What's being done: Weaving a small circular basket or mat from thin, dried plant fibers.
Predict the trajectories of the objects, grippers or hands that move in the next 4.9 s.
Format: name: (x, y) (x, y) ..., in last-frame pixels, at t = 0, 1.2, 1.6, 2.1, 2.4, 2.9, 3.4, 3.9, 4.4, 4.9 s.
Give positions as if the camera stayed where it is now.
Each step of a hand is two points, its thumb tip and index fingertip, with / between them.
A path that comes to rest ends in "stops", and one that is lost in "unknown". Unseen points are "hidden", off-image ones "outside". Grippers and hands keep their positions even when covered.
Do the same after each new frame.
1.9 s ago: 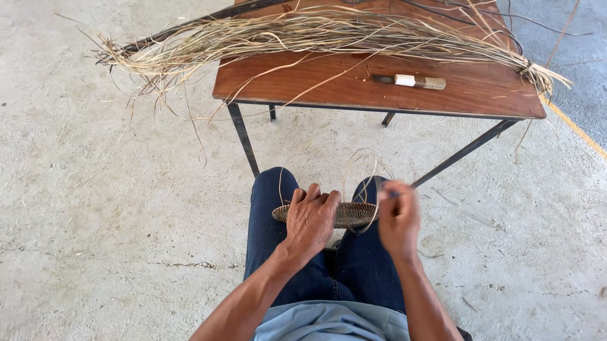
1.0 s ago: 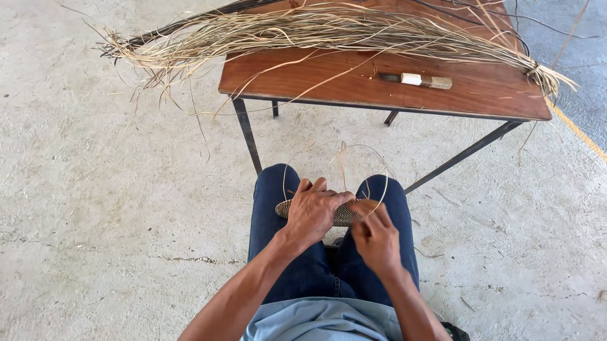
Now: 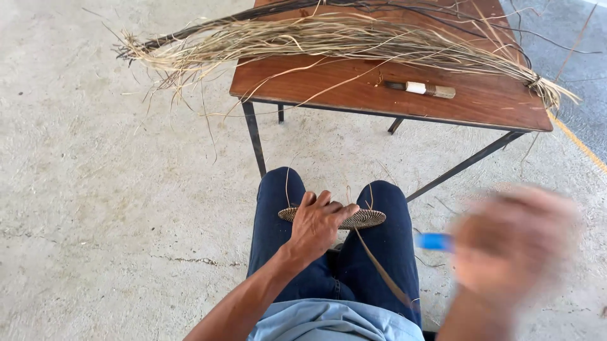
awl with blue handle: (440, 242) (543, 210) (368, 192) hidden hidden hidden hidden (406, 198) (387, 215) (367, 233)
left hand: (340, 215)/(355, 205) (340, 219)/(356, 210) (338, 222)/(354, 212) (343, 217)/(341, 203) (343, 217)/(340, 205) (343, 218)/(340, 207) (343, 219)/(340, 207) (339, 212)/(342, 204) (340, 216)/(341, 212) (338, 207)/(352, 199)
right hand: (470, 213)/(451, 195) (537, 165)/(517, 175) (354, 186)/(353, 185) (362, 189)/(365, 186) (361, 192)/(362, 188) (359, 193)/(361, 188) (356, 197)/(357, 192) (388, 188)/(392, 175) (355, 199)/(358, 199) (360, 218)/(355, 210)

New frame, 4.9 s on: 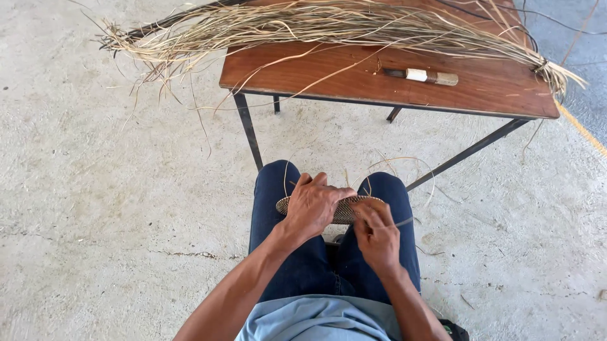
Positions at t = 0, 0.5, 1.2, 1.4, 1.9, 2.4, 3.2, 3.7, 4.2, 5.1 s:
awl with blue handle: (368, 227) hidden hidden hidden (377, 245) (369, 229) (361, 192) (369, 197) (368, 201) (363, 204)
left hand: (338, 201)/(352, 192) (338, 204)/(348, 196) (337, 207)/(340, 203) (331, 207)/(344, 197) (335, 204)/(349, 195) (335, 205)/(346, 193) (334, 215)/(347, 200) (332, 213)/(341, 197) (335, 213)/(341, 203) (336, 208)/(335, 203)
right hand: (360, 212)/(356, 204) (392, 197)/(387, 187) (351, 192)/(353, 190) (345, 186)/(347, 185) (362, 234)/(365, 229) (360, 219)/(357, 212) (346, 192)/(346, 185) (350, 196)/(350, 192) (352, 197)/(355, 183) (352, 199)/(355, 195)

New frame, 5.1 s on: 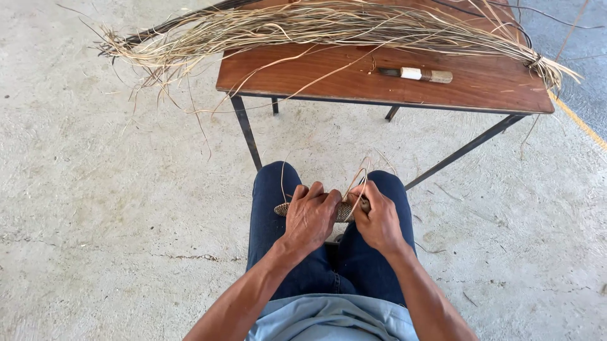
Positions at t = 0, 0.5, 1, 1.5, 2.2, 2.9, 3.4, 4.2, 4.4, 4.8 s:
awl with blue handle: (364, 204) (371, 192) (377, 228) (366, 223) (376, 224) (371, 230) (369, 216) (362, 198) (360, 182) (357, 213)
left hand: (337, 208)/(336, 203) (338, 205)/(347, 196) (337, 198)/(345, 188) (337, 199)/(346, 189) (336, 214)/(342, 194) (312, 222)/(319, 213) (326, 217)/(333, 206) (333, 206)/(333, 202) (329, 205)/(346, 193) (332, 199)/(344, 188)
right hand: (352, 198)/(355, 194) (354, 189)/(357, 185) (348, 219)/(351, 210) (352, 212)/(351, 208) (360, 214)/(357, 203) (352, 223)/(346, 218) (351, 212)/(350, 196) (349, 192)/(348, 186) (345, 184)/(344, 181) (346, 203)/(349, 195)

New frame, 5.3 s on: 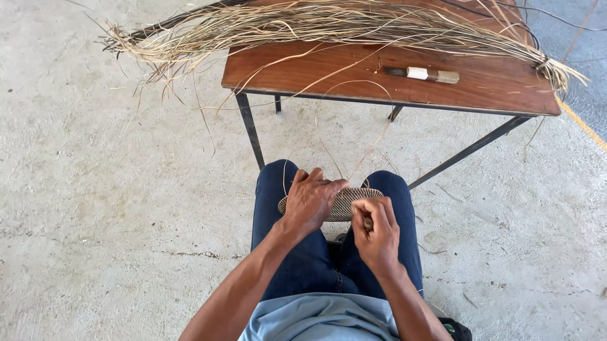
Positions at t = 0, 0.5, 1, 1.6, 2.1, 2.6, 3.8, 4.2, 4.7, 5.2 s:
awl with blue handle: (367, 223) (374, 234) (415, 220) (368, 192) (368, 194) (365, 195) (383, 227) (363, 232) (357, 223) (348, 226)
left hand: (336, 193)/(344, 182) (335, 193)/(345, 181) (337, 193)/(341, 174) (333, 206)/(333, 199) (335, 207)/(333, 202) (332, 208)/(335, 200) (324, 197)/(330, 193) (327, 199)/(330, 195) (329, 205)/(331, 200) (329, 209)/(332, 204)
right hand: (352, 207)/(354, 201) (360, 217)/(357, 216) (398, 201)/(400, 192) (349, 186)/(350, 180) (349, 190)/(349, 185) (346, 193)/(347, 185) (371, 224)/(380, 211) (347, 232)/(352, 225) (357, 231)/(352, 211) (344, 232)/(346, 213)

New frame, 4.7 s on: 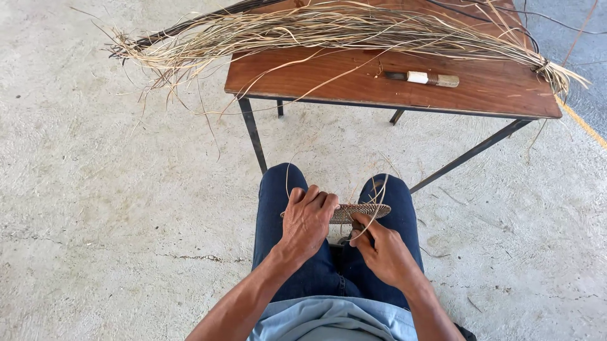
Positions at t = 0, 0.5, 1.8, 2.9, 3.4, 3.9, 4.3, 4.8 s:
small round woven fiber mat: (336, 213) (337, 215) (347, 214) (348, 211) (346, 207) (349, 210) stops
awl with blue handle: (359, 227) (351, 230) (364, 236) (377, 230) (361, 234) stops
left hand: (331, 209)/(333, 204) (332, 213)/(334, 208) (348, 216)/(342, 210) (345, 214)/(340, 213) (343, 207)/(336, 205) (352, 214)/(343, 212) (357, 219)/(347, 220) (353, 217)/(343, 215)
right hand: (359, 235)/(354, 215) (347, 236)/(348, 217) (357, 241)/(358, 223) (365, 228)/(367, 214) (361, 234)/(359, 224) (361, 231)/(356, 223) (366, 231)/(360, 223) (361, 234)/(357, 217)

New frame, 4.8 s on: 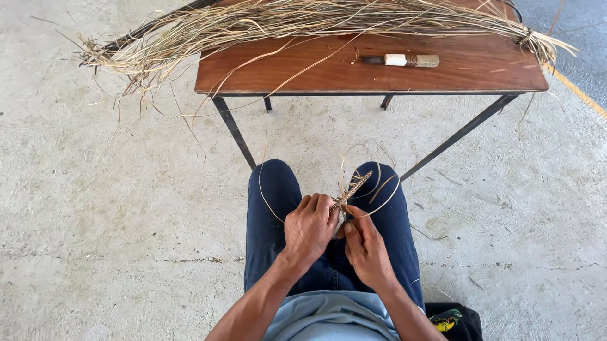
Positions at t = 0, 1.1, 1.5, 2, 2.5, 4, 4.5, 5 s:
awl with blue handle: (350, 222) (350, 224) (352, 222) (357, 231) (355, 231) (350, 238) stops
left hand: (338, 208)/(328, 207) (339, 212)/(333, 210) (322, 245)/(307, 201) (339, 224)/(338, 209) (339, 227)/(339, 211) (337, 226)/(335, 209) (336, 224)/(334, 205) (333, 223)/(333, 202)
right hand: (348, 225)/(344, 207) (349, 226)/(343, 212) (348, 226)/(347, 206) (357, 229)/(348, 212) (352, 233)/(348, 214) (345, 239)/(342, 217) stops

